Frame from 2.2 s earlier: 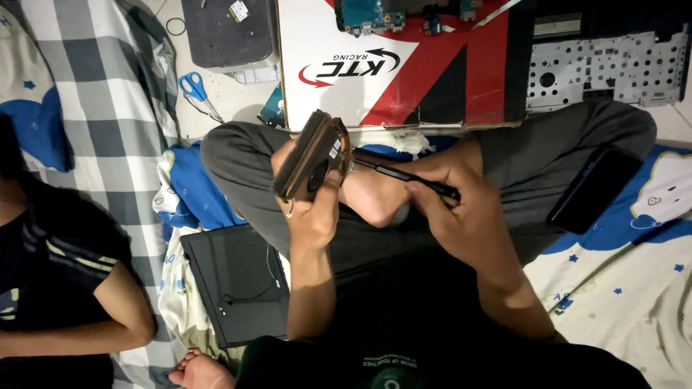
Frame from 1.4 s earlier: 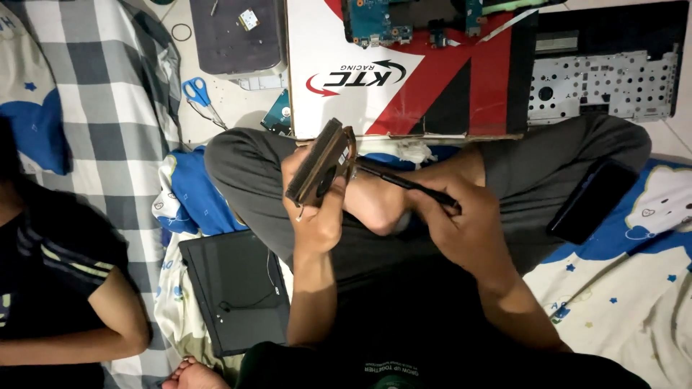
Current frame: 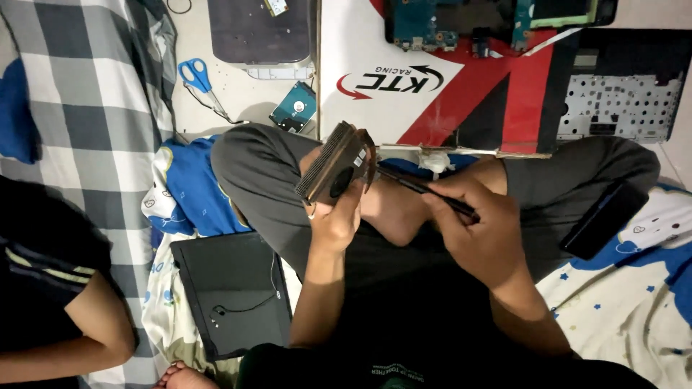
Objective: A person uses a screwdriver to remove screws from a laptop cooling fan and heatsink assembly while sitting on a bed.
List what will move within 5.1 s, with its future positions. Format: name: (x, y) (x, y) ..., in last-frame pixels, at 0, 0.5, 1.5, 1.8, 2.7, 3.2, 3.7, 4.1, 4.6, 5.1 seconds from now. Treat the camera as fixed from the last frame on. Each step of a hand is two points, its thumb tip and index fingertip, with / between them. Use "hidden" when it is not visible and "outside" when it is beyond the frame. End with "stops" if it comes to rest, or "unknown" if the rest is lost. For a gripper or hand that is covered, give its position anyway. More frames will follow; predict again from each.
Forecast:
laptop cooling fan and heatsink assembly: (337, 170) (245, 134) (241, 126) (239, 125) (242, 114) (256, 116) (263, 144) (328, 183) (399, 184) (429, 189)
black precision screwdriver: (425, 191) (389, 105) outside outside (325, 38) (315, 93) (347, 138) (395, 178) (425, 182) (447, 179)
left hand: (364, 181)/(351, 156) (277, 137)/(240, 111) (266, 124)/(243, 106) (259, 124)/(238, 105) (232, 130)/(232, 87) (253, 126)/(232, 102) (253, 163)/(240, 149) (301, 192)/(286, 144) (393, 191)/(385, 129) (359, 202)/(352, 178)
right hand: (428, 195)/(430, 186) (399, 110)/(399, 100) outside outside (328, 26)/(320, 29) (326, 75)/(319, 87) (381, 116)/(369, 127) (437, 167)/(416, 169) (474, 180)/(446, 172) (513, 182)/(481, 175)

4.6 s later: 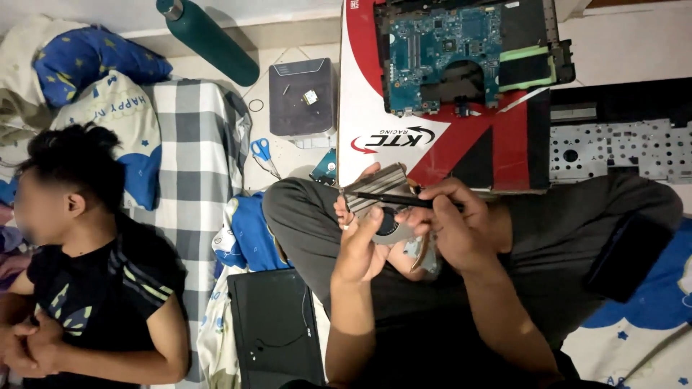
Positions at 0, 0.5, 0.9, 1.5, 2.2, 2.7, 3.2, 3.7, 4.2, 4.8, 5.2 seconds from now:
laptop cooling fan and heatsink assembly: (382, 202) (403, 203) (402, 208) (399, 209) (402, 212) (406, 214) (409, 215) (416, 218) (415, 222) (410, 219) (408, 219)
black precision screwdriver: (402, 200) (416, 196) (420, 205) (418, 208) (425, 218) (424, 223) (428, 229) (429, 234) (430, 236) (429, 230) (427, 230)
left hand: (373, 204)/(372, 164) (341, 206)/(339, 192) (365, 209)/(352, 197) (357, 203)/(353, 199) (351, 209)/(360, 208) (349, 219)/(361, 220) (348, 222)/(362, 225) (350, 226)/(361, 230) (352, 227)/(356, 229) stops
right hand: (438, 195)/(421, 194) (466, 193)/(445, 192) (462, 201)/(442, 201) (455, 207)/(437, 207) (459, 213)/(441, 214) (460, 217)/(445, 218) (459, 222)/(446, 221) (446, 233)/(438, 229) (456, 234)/(445, 232) (466, 224)/(452, 223) (467, 225)/(455, 225)

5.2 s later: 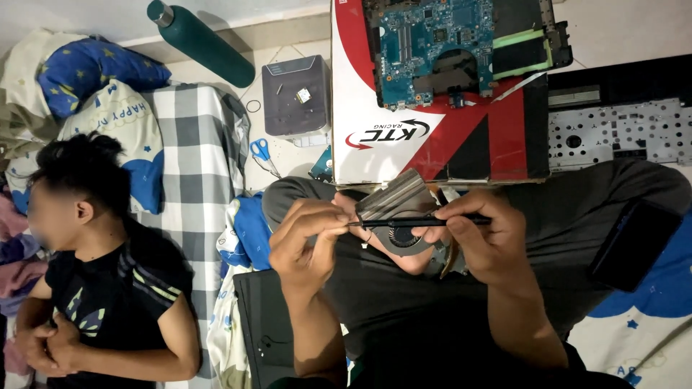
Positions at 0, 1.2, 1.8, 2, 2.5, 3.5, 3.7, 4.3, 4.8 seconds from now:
laptop cooling fan and heatsink assembly: (400, 212) (381, 201) (321, 210) (318, 212) (318, 213) (322, 213) stops
black precision screwdriver: (419, 221) (403, 215) (420, 249) stops
left hand: (342, 217)/(348, 222) (335, 198)/(375, 179) (316, 237)/(294, 173) (315, 236)/(294, 175) (322, 239)/(294, 177) (329, 237)/(299, 176) (329, 239)/(298, 177) stops
right hand: (459, 216)/(447, 216) (430, 209)/(423, 206) (440, 250)/(435, 246) (444, 256)/(437, 253) (440, 259)/(436, 256) stops

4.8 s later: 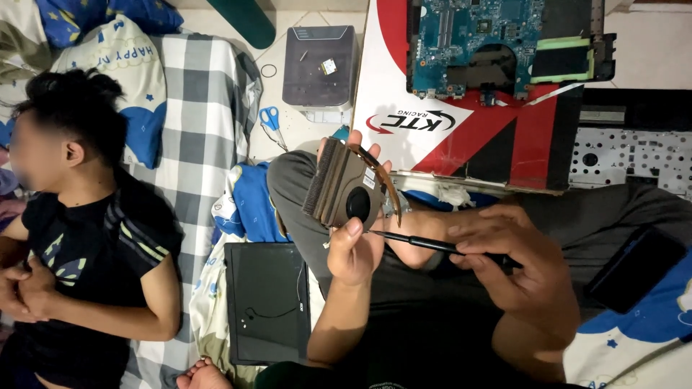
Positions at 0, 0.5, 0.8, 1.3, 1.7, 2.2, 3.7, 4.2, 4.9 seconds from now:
laptop cooling fan and heatsink assembly: (350, 189) (352, 189) (353, 189) (354, 199) (355, 203) (359, 207) (361, 206) (363, 208) (367, 212)
black precision screwdriver: (442, 245) (444, 246) (445, 244) (451, 243) (448, 243) (445, 249) (446, 254) (447, 257) (448, 260)
left hand: (359, 217)/(327, 146) (361, 217)/(327, 147) (365, 219)/(337, 146) (368, 210)/(342, 137) (361, 218)/(341, 145) (357, 225)/(342, 148) (353, 222)/(351, 137) (350, 213)/(354, 129) (347, 235)/(358, 143)
right hand: (461, 254)/(462, 250) (465, 254)/(462, 250) (470, 248)/(464, 244) (461, 253)/(471, 237) (458, 253)/(466, 233) (459, 261)/(470, 244) (466, 272)/(474, 247) (466, 277)/(478, 253) (464, 281)/(474, 254)

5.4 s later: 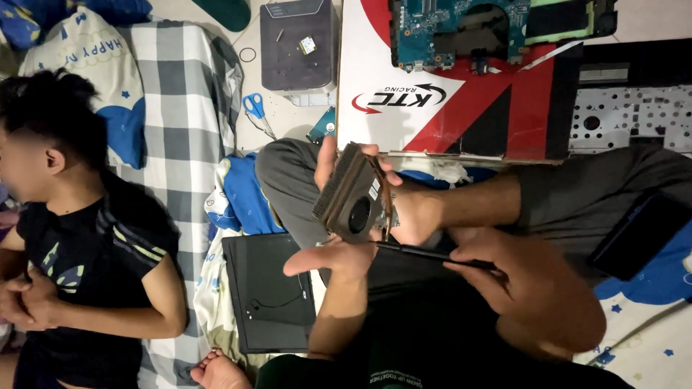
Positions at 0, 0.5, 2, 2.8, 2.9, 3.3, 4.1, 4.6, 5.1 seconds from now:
left hand: (286, 274)/(330, 142) (280, 253)/(334, 140) (288, 253)/(332, 142) (286, 248)/(328, 142) (282, 248)/(320, 142) (293, 256)/(324, 147) (301, 259)/(329, 149) (301, 246)/(325, 151) (299, 243)/(320, 153)
right hand: (456, 271)/(458, 253) (454, 278)/(461, 248) (451, 268)/(459, 243) (443, 271)/(455, 244) (441, 271)/(447, 241) (443, 265)/(442, 238) (442, 263)/(446, 237) (443, 264)/(444, 231) (446, 260)/(441, 237)

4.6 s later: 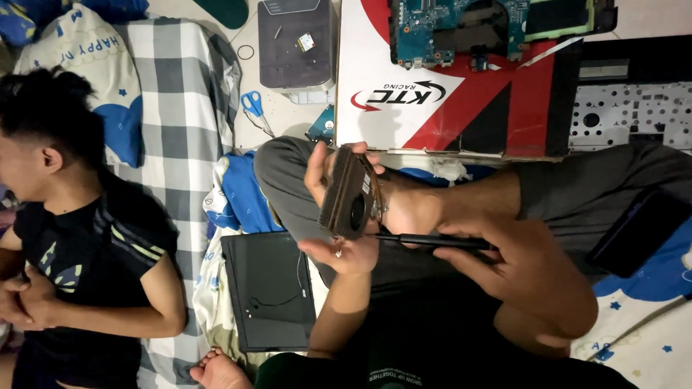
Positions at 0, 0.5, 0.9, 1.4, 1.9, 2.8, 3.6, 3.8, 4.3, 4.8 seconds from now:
laptop cooling fan and heatsink assembly: (351, 197) (347, 198) (346, 197) (347, 198) (344, 198) (342, 198) (329, 187) (325, 186) (330, 184) (320, 177)
black precision screwdriver: (432, 241) (429, 241) (430, 241) (429, 240) (427, 241) (427, 240) (447, 228) (451, 221) (457, 209) (491, 162)
left hand: (301, 244)/(324, 149) (299, 242)/(319, 150) (298, 240)/(318, 149) (301, 243)/(320, 152) (298, 241)/(316, 151) (300, 240)/(316, 153) (279, 198)/(313, 137) (278, 193)/(311, 137) (283, 190)/(316, 139) (281, 179)/(305, 138)
right hand: (444, 262)/(444, 228) (446, 258)/(441, 235) (458, 255)/(441, 233) (437, 256)/(443, 234) (443, 255)/(440, 234) (436, 247)/(448, 238) (470, 239)/(468, 223) (526, 188)/(516, 157) (443, 225)/(446, 231) (487, 168)/(485, 152)

